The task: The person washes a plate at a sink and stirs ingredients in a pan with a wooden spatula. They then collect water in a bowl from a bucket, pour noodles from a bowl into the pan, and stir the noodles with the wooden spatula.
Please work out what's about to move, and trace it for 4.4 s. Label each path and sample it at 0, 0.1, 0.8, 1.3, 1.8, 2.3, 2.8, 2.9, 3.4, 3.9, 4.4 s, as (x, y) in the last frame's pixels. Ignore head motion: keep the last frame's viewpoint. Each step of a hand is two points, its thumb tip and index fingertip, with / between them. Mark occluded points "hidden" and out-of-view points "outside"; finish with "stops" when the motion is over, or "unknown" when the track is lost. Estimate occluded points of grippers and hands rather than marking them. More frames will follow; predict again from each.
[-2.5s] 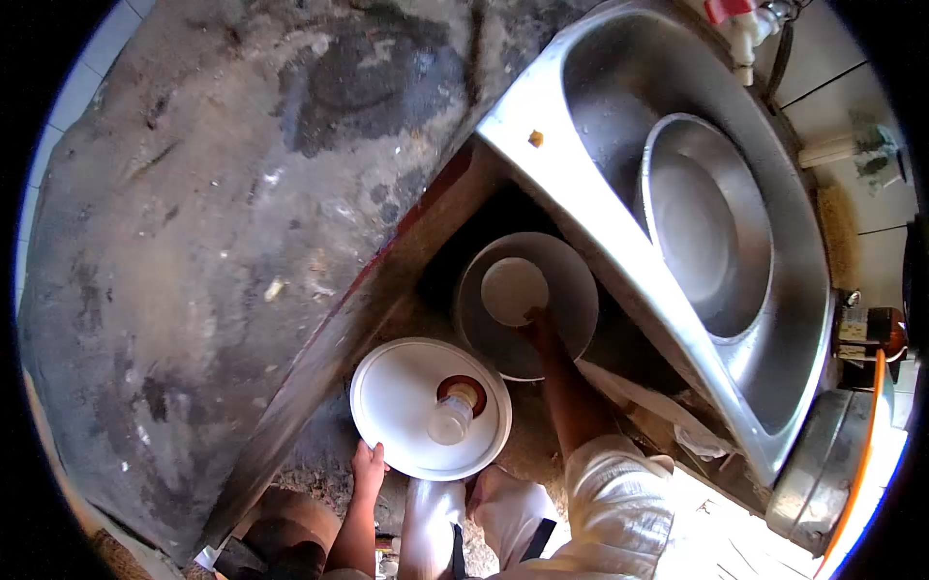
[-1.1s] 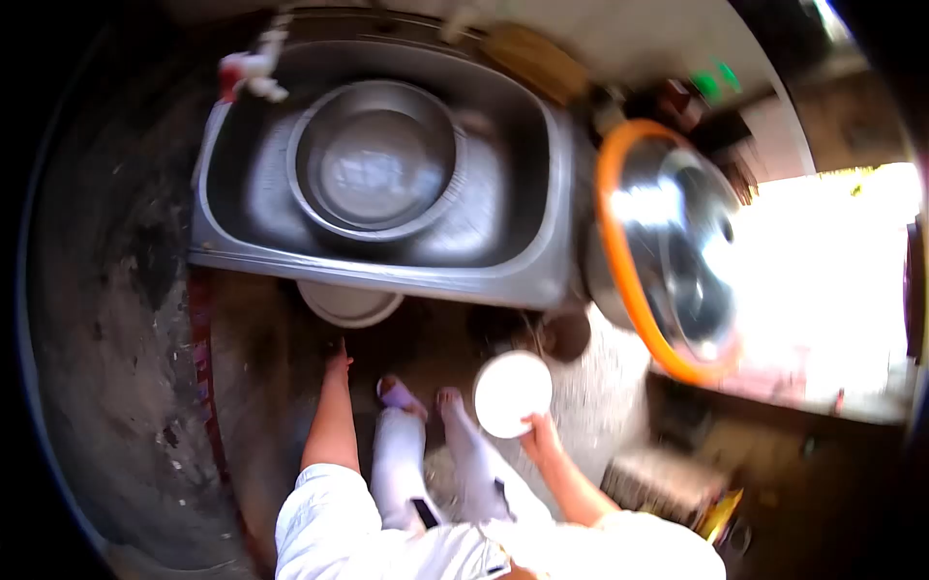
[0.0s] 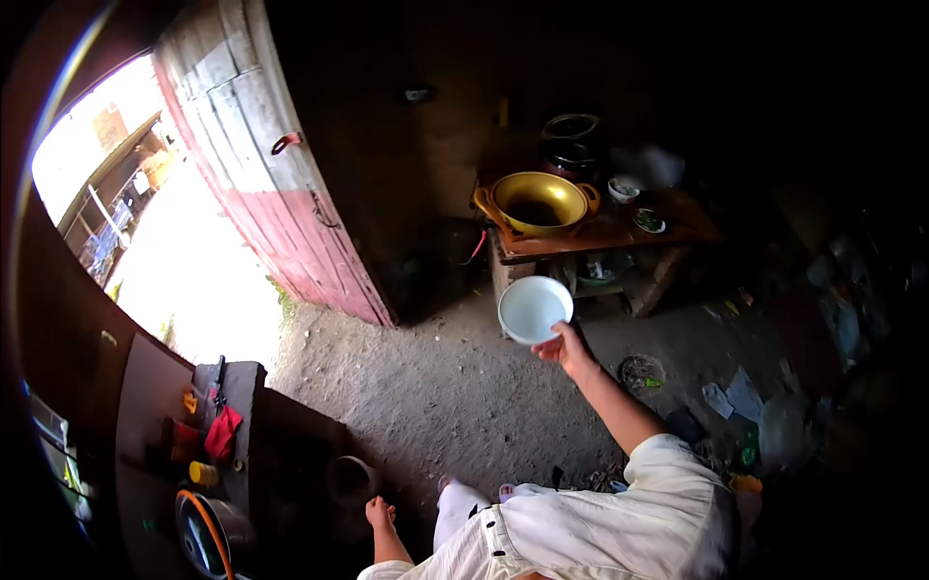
white ceramic bowl: (534, 309) (552, 278) (575, 204) (574, 201) (578, 195) (584, 189) (589, 205) (589, 210) (589, 235) (594, 241) (614, 254)
left hand: (378, 496)/(381, 497) (384, 478)/(385, 479) (404, 394)/(403, 396) (450, 309)/(451, 311) (494, 216)/(488, 206) (495, 227)/(489, 220) (470, 302)/(466, 302) (469, 307)/(464, 308) (465, 300)/(461, 300) (468, 300)/(465, 300) (470, 297)/(474, 298)
right hand: (555, 325)/(541, 330) (569, 293)/(554, 299) (581, 208)/(579, 216) (579, 200)/(581, 208) (583, 193)/(585, 203) (595, 194)/(585, 201) (602, 212)/(592, 218) (602, 217)/(592, 223) (600, 244)/(591, 249) (608, 250)/(598, 256) (628, 264)/(617, 269)

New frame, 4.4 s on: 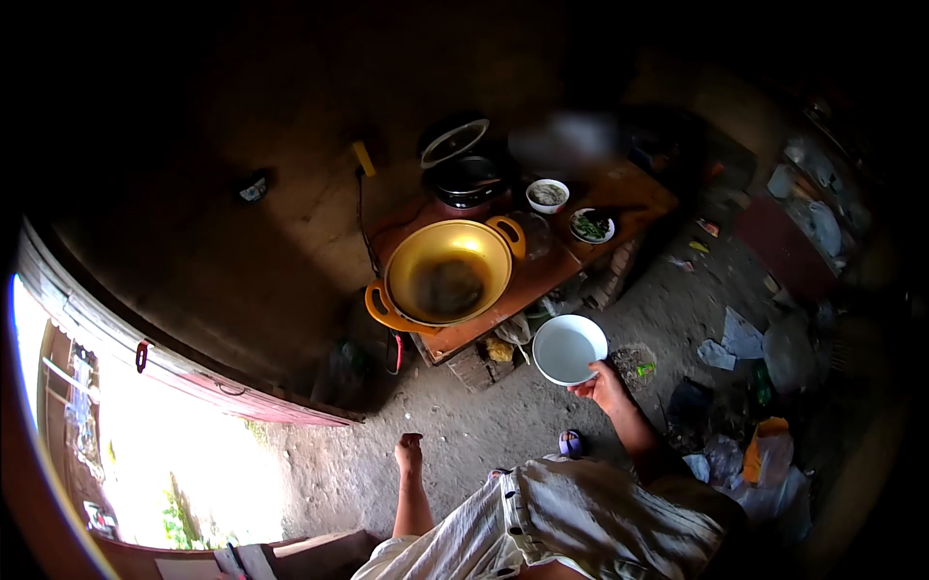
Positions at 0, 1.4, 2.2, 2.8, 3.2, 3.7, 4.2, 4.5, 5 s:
white ceramic bowl: (569, 349) (590, 348) (536, 407) (496, 451) (495, 346) (491, 278) (484, 283) (482, 284) (501, 300)
left hand: (414, 437)/(418, 434) (514, 418)/(518, 425) (498, 483)/(499, 482) (472, 550)/(477, 548) (453, 535)/(460, 532) (444, 497)/(448, 494) (439, 519)/(444, 516) (430, 567)/(435, 564) (420, 575)/(425, 573)
right hand: (592, 363)/(577, 367) (614, 351)/(604, 350) (565, 402)/(551, 401) (527, 447)/(514, 446) (520, 349)/(513, 354) (506, 281)/(514, 278) (497, 283)/(508, 281) (492, 290)/(499, 291) (515, 305)/(516, 302)

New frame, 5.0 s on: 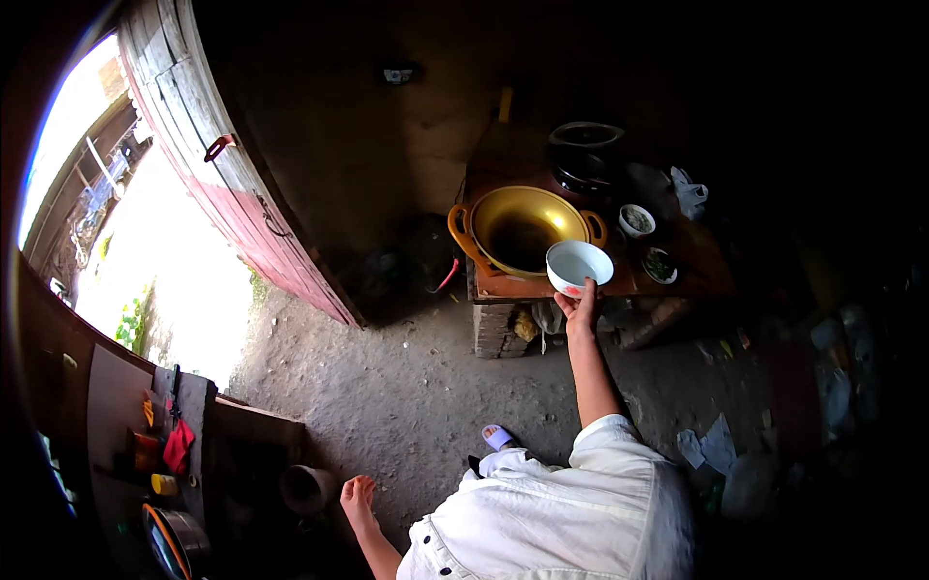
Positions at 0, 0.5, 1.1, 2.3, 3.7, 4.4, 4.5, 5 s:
white ceramic bowl: (578, 268) (590, 252) (566, 243) (249, 565) outside outside stops
left hand: (358, 478)/(363, 479) (376, 439)/(382, 439) (381, 439)/(386, 438) outside outside outside stops
right hand: (589, 277)/(587, 278) (598, 262)/(606, 266) (579, 254)/(570, 257) (254, 561)/(249, 555) outside outside outside outside

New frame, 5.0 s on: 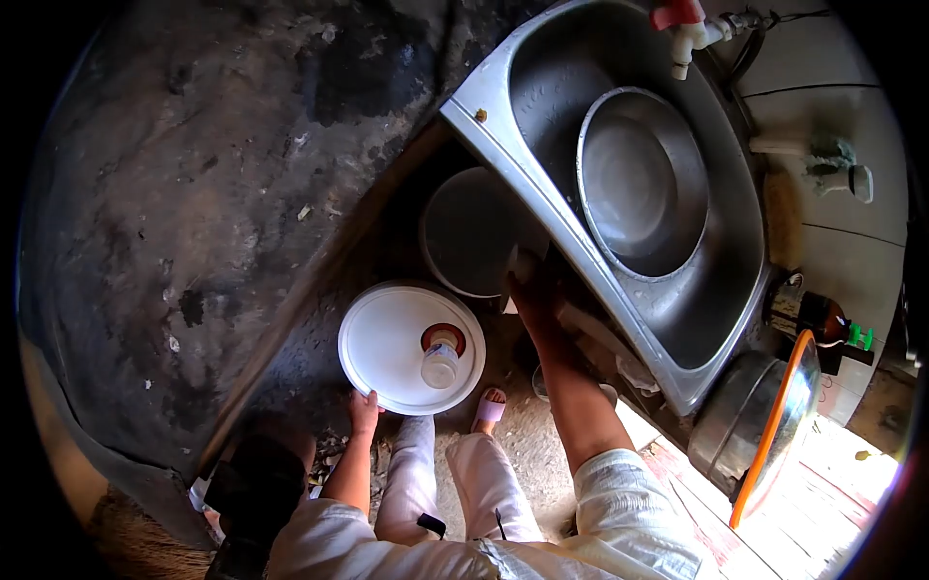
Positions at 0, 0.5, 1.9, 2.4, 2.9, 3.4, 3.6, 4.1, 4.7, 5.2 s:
white ceramic bowl: (520, 265) (533, 380) (569, 543) outside outside outside outside outside outside hidden
white bucket lid with spout: (411, 348) (442, 280) (495, 252) stops
left hand: (372, 391)/(369, 390) (388, 321)/(386, 322) (410, 418)/(410, 418) (578, 578)/(578, 574) outside outside outside outside outside outside
right hand: (508, 275)/(542, 260) (552, 396)/(559, 386) (571, 557)/(567, 551) outside outside outside outside outside outside unknown

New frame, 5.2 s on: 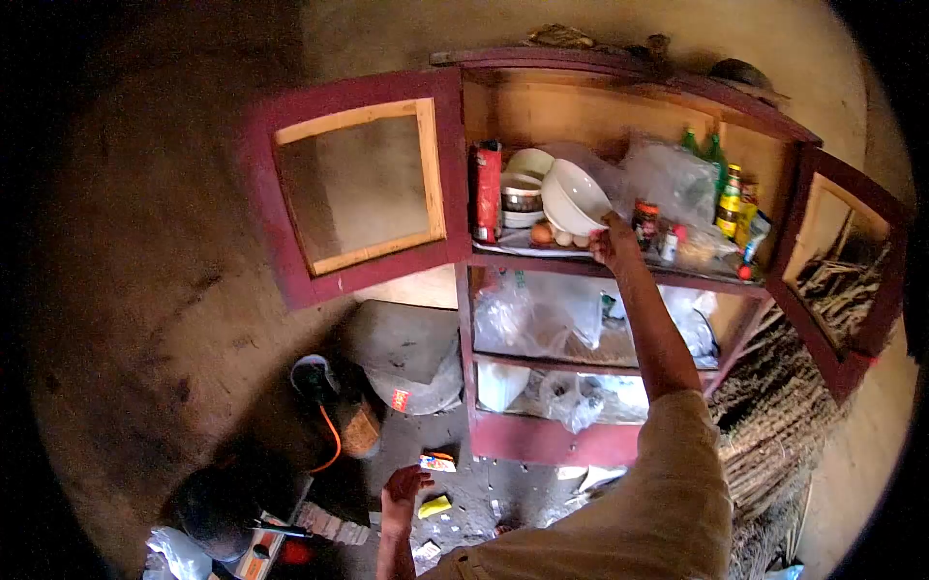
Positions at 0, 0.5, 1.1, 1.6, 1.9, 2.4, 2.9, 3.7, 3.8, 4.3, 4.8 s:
white ceramic bowl: (575, 197) (525, 170) (526, 168) hidden hidden hidden hidden hidden hidden hidden hidden
left hand: (418, 480)/(419, 470) (410, 450)/(409, 444) (415, 451)/(416, 446) (394, 502)/(392, 497) outside unknown
right hand: (604, 211)/(595, 225) (541, 168)/(541, 177) (514, 197)/(520, 200) (501, 239)/(510, 243) (383, 426)/(387, 443) unknown

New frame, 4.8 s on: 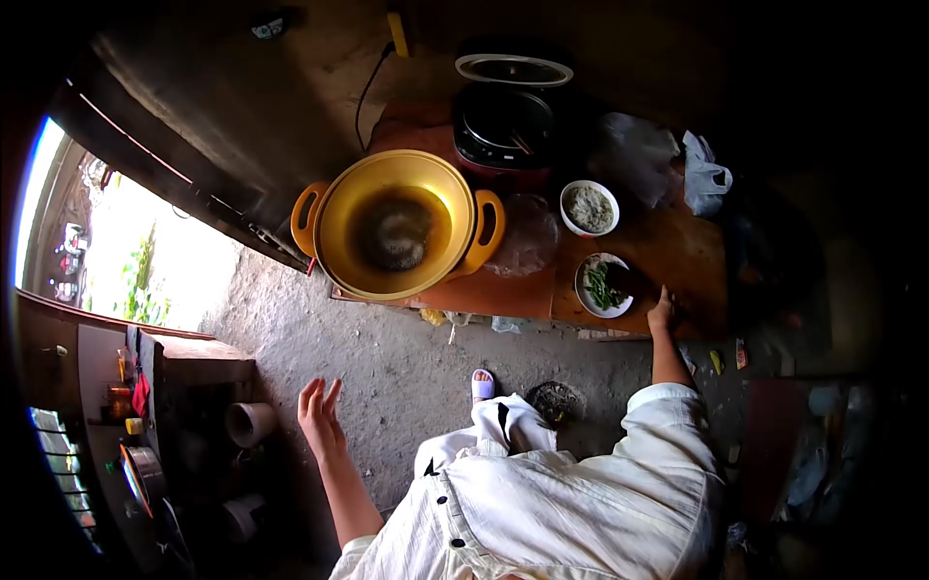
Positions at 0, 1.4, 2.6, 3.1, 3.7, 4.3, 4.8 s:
wooden spatula: (639, 286) (463, 225) (420, 232) (372, 268) (388, 204) (421, 228) (436, 226)
left hand: (316, 393)/(316, 382) (325, 297)/(329, 286) (274, 288)/(281, 282) (280, 279)/(288, 274) (274, 287)/(281, 282) (292, 267)/(293, 254) (298, 269)/(297, 254)
right hand: (654, 309)/(661, 284) (508, 273)/(506, 249) (422, 255)/(427, 248) (378, 293)/(382, 286) (397, 226)/(400, 211) (436, 241)/(438, 233) (463, 226)/(458, 220)

